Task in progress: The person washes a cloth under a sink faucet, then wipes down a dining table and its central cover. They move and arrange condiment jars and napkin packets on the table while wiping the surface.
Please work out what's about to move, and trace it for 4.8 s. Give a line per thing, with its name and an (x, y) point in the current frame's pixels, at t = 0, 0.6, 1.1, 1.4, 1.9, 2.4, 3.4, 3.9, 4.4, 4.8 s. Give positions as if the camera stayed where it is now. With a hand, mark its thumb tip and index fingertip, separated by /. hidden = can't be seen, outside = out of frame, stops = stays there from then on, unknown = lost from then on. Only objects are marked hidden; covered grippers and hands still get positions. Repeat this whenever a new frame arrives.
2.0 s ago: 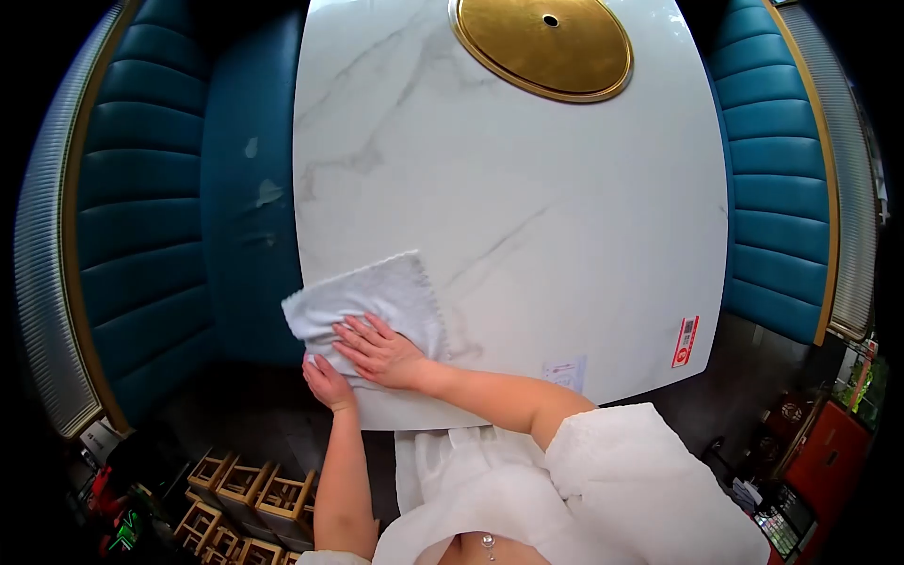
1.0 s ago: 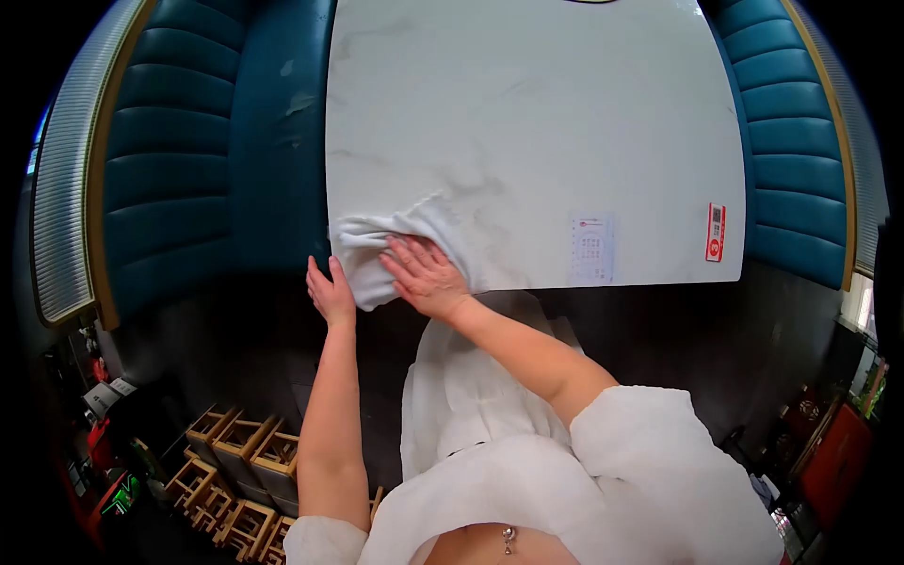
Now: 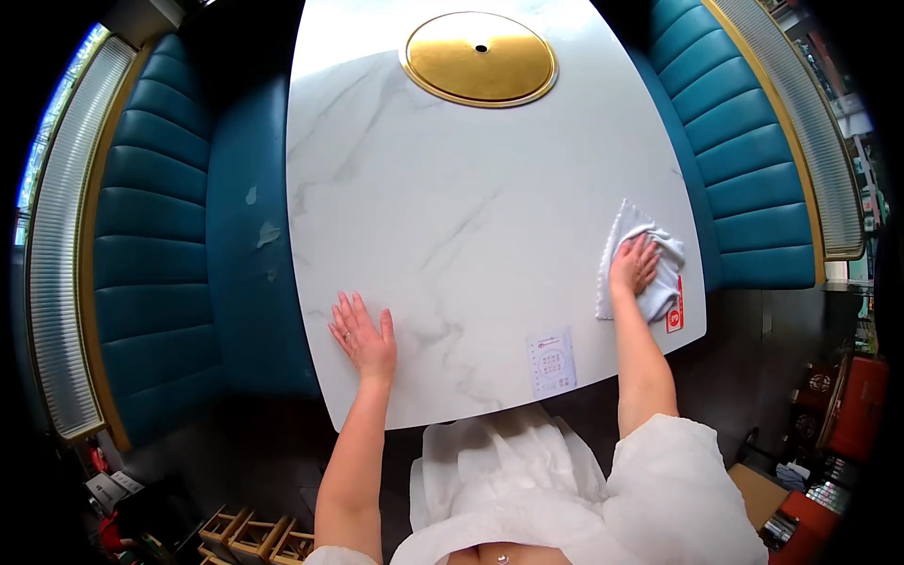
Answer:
white cleaning cloth: (641, 264) (635, 182) (676, 203) (690, 314) (595, 345) (501, 316) (659, 303) (665, 203) (523, 236) (635, 297)
left hand: (385, 313)/(353, 294) (412, 223)/(383, 204) (413, 225)/(387, 204) (413, 222)/(384, 204) (343, 370)/(315, 357) (344, 420)/(321, 404) (592, 359)/(578, 339) (596, 413)/(575, 411) (611, 382)/(604, 365) (637, 368)/(625, 360)
right hand: (614, 238)/(631, 226) (613, 153)/(628, 149) (678, 187)/(690, 191) (697, 297)/(706, 300) (561, 351)/(585, 336) (502, 326)/(516, 299) (653, 328)/(657, 302) (659, 213)/(665, 191) (531, 280)/(506, 262) (642, 296)/(626, 291)

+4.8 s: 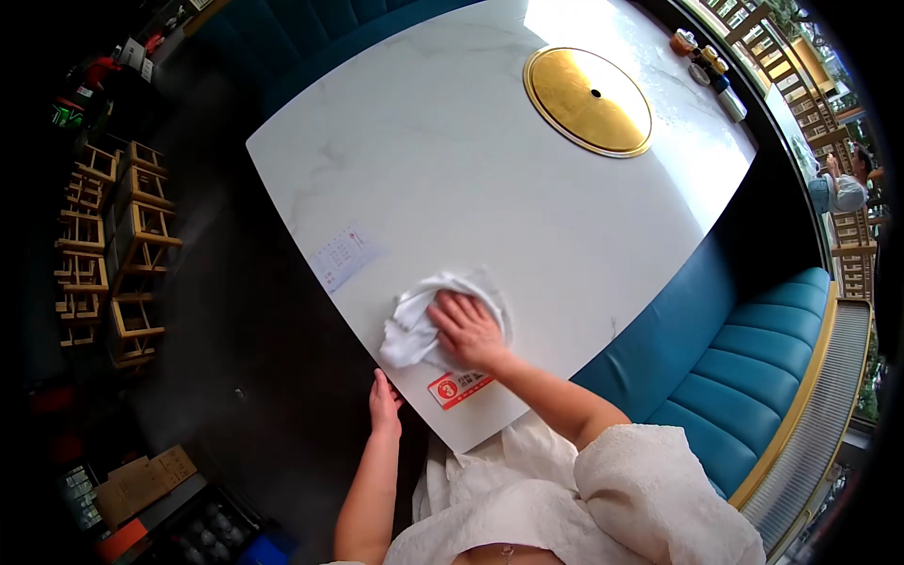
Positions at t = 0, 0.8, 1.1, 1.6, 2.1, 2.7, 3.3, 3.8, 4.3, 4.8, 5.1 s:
white cleaning cloth: (441, 319) (693, 159) (581, 263) (560, 282) (561, 348) (655, 103) (601, 102) (590, 105) (627, 70) (529, 88) (633, 65)
left hand: (376, 369)/(388, 366) (506, 266)/(481, 254) (539, 247)/(515, 236) (423, 412)/(406, 417) (431, 407)/(416, 406) (608, 154)/(589, 129) (602, 159)/(584, 135) (601, 160)/(573, 130) (605, 152)/(573, 129) (586, 122)/(555, 106) (590, 115)/(566, 94)
right hand: (448, 330)/(441, 303) (675, 148)/(681, 138) (586, 301)/(567, 280) (549, 328)/(533, 300) (580, 372)/(554, 371) (639, 80)/(647, 78) (602, 109)/(593, 91) (580, 127)/(566, 108) (623, 72)/(623, 62) (529, 95)/(512, 80) (636, 63)/(637, 54)

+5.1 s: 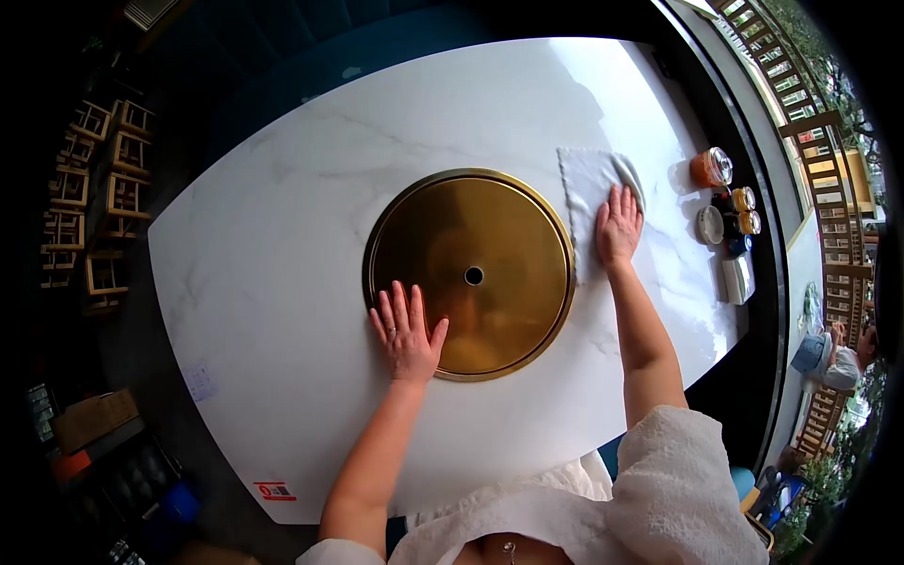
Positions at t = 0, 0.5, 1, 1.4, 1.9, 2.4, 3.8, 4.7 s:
white cleaning cloth: (600, 205) (466, 116) (559, 60) (514, 85) (189, 342) (485, 160) (413, 97) (609, 159)
left hand: (443, 319)/(414, 286) (436, 323)/(412, 290) (436, 320)/(411, 291) (431, 332)/(402, 297) (254, 440)/(236, 438) (254, 442)/(233, 439) (249, 444)/(233, 439) (551, 256)/(535, 226)
right hand: (604, 205)/(617, 185) (440, 138)/(440, 113) (553, 46)/(560, 33) (511, 65)/(531, 61) (185, 340)/(174, 323) (489, 126)/(527, 121) (428, 84)/(443, 64) (575, 177)/(572, 156)

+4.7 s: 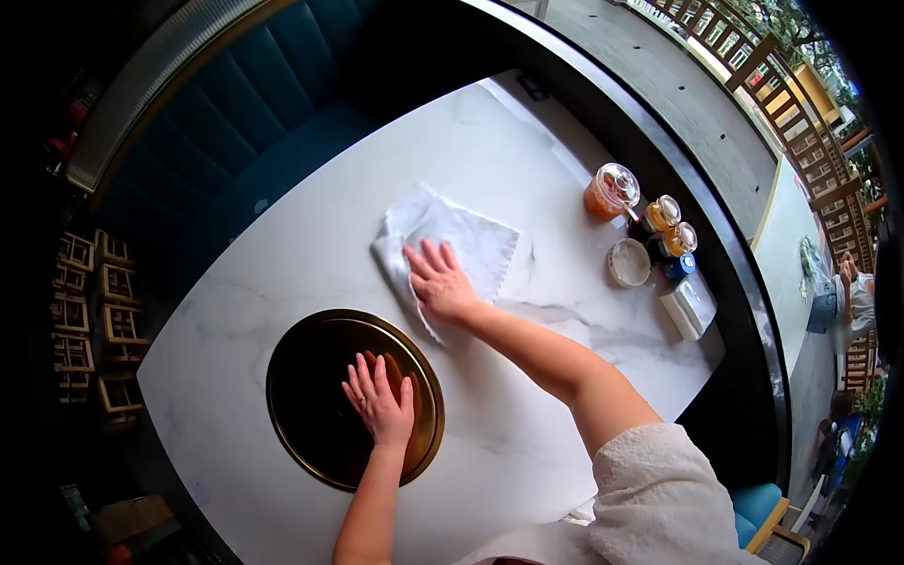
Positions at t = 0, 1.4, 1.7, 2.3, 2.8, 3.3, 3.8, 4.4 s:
white cleaning cloth: (444, 257) (502, 180) (502, 180) (507, 184) (511, 188) (573, 155) (520, 244) (531, 331)
blue bottle opener: (533, 86) (506, 88) (366, 209) (371, 221) (371, 221) (371, 221) (553, 144) (579, 141)
left hand: (405, 380)/(379, 358) (461, 341)/(410, 319) (459, 342)/(408, 319) unknown
right hand: (423, 285)/(419, 260) (478, 106)/(500, 92) (376, 233)/(369, 209) unknown

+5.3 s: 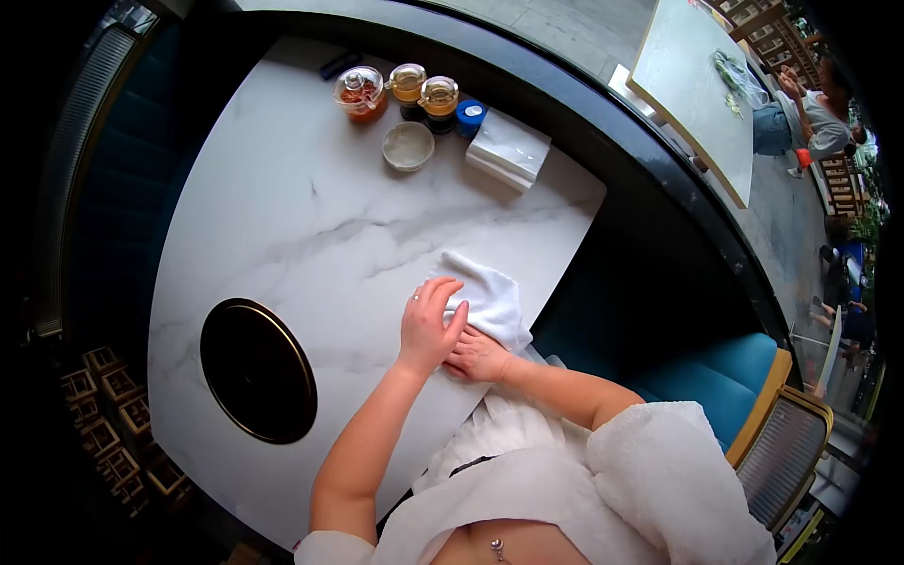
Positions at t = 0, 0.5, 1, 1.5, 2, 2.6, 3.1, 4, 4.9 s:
white cleaning cloth: (480, 304) (577, 197) (513, 175) (579, 247) (349, 361) (352, 228) (505, 231) (541, 182) (471, 217)
white napkin packet: (507, 150) (509, 150) (350, 343) (332, 407) (300, 467) (308, 469) stops
round white ashtray: (408, 145) (408, 145) (408, 145) (408, 145) (408, 145) (408, 145) (408, 145) hidden (403, 208)
left hand: (461, 303)/(458, 286) (510, 164)/(513, 154) (359, 366)/(353, 350) (349, 427)/(332, 418) (320, 478)/(302, 479) (357, 374)/(336, 359) (429, 161)/(385, 126) unknown
right hand: (450, 367)/(432, 348) (562, 212)/(555, 187) (490, 192)/(475, 172) (564, 231)/(583, 216) (354, 391)/(334, 382) (335, 255)/(318, 236) (500, 261)/(481, 242) (526, 201)/(520, 172) (433, 256)/(419, 232)

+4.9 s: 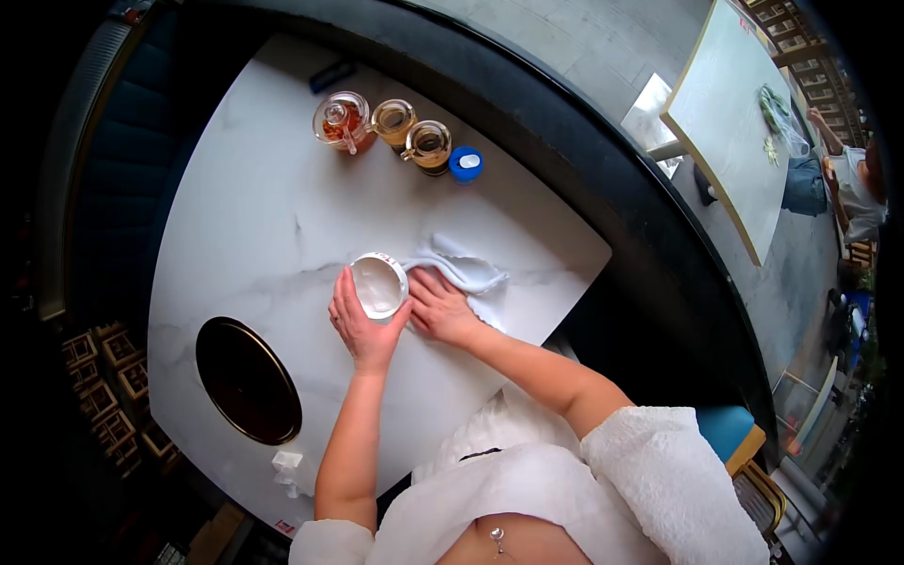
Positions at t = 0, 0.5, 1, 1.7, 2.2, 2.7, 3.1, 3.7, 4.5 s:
white cleaning cloth: (455, 282) (547, 276) (505, 299) (532, 197) (486, 157) (576, 252) (538, 209) (480, 185) (467, 165)
round white ashtray: (377, 285) (382, 317) (329, 298) stops
blue-lidded toothpick holder: (466, 164) (466, 164) (466, 164) (431, 235) (405, 262) (371, 287) stops
glass cruet with yellow band: (429, 145) (429, 145) (429, 145) (429, 145) (429, 145) (429, 145) (420, 150) (317, 214) (306, 214)
left hand: (408, 304)/(349, 271) (414, 329)/(355, 298) (362, 299)/(312, 279) (445, 250)/(435, 215) (418, 271)/(404, 237) (392, 290)/(347, 257) (452, 152)/(395, 140) (347, 225)/(315, 220) (401, 221)/(406, 195)
right hand: (413, 313)/(400, 289) (516, 293)/(519, 264) (475, 332)/(459, 308) (505, 190)/(492, 161) (458, 151)/(441, 127) (563, 261)/(560, 234) (510, 212)/(503, 184) (445, 178)/(438, 149) (429, 168)/(418, 142)

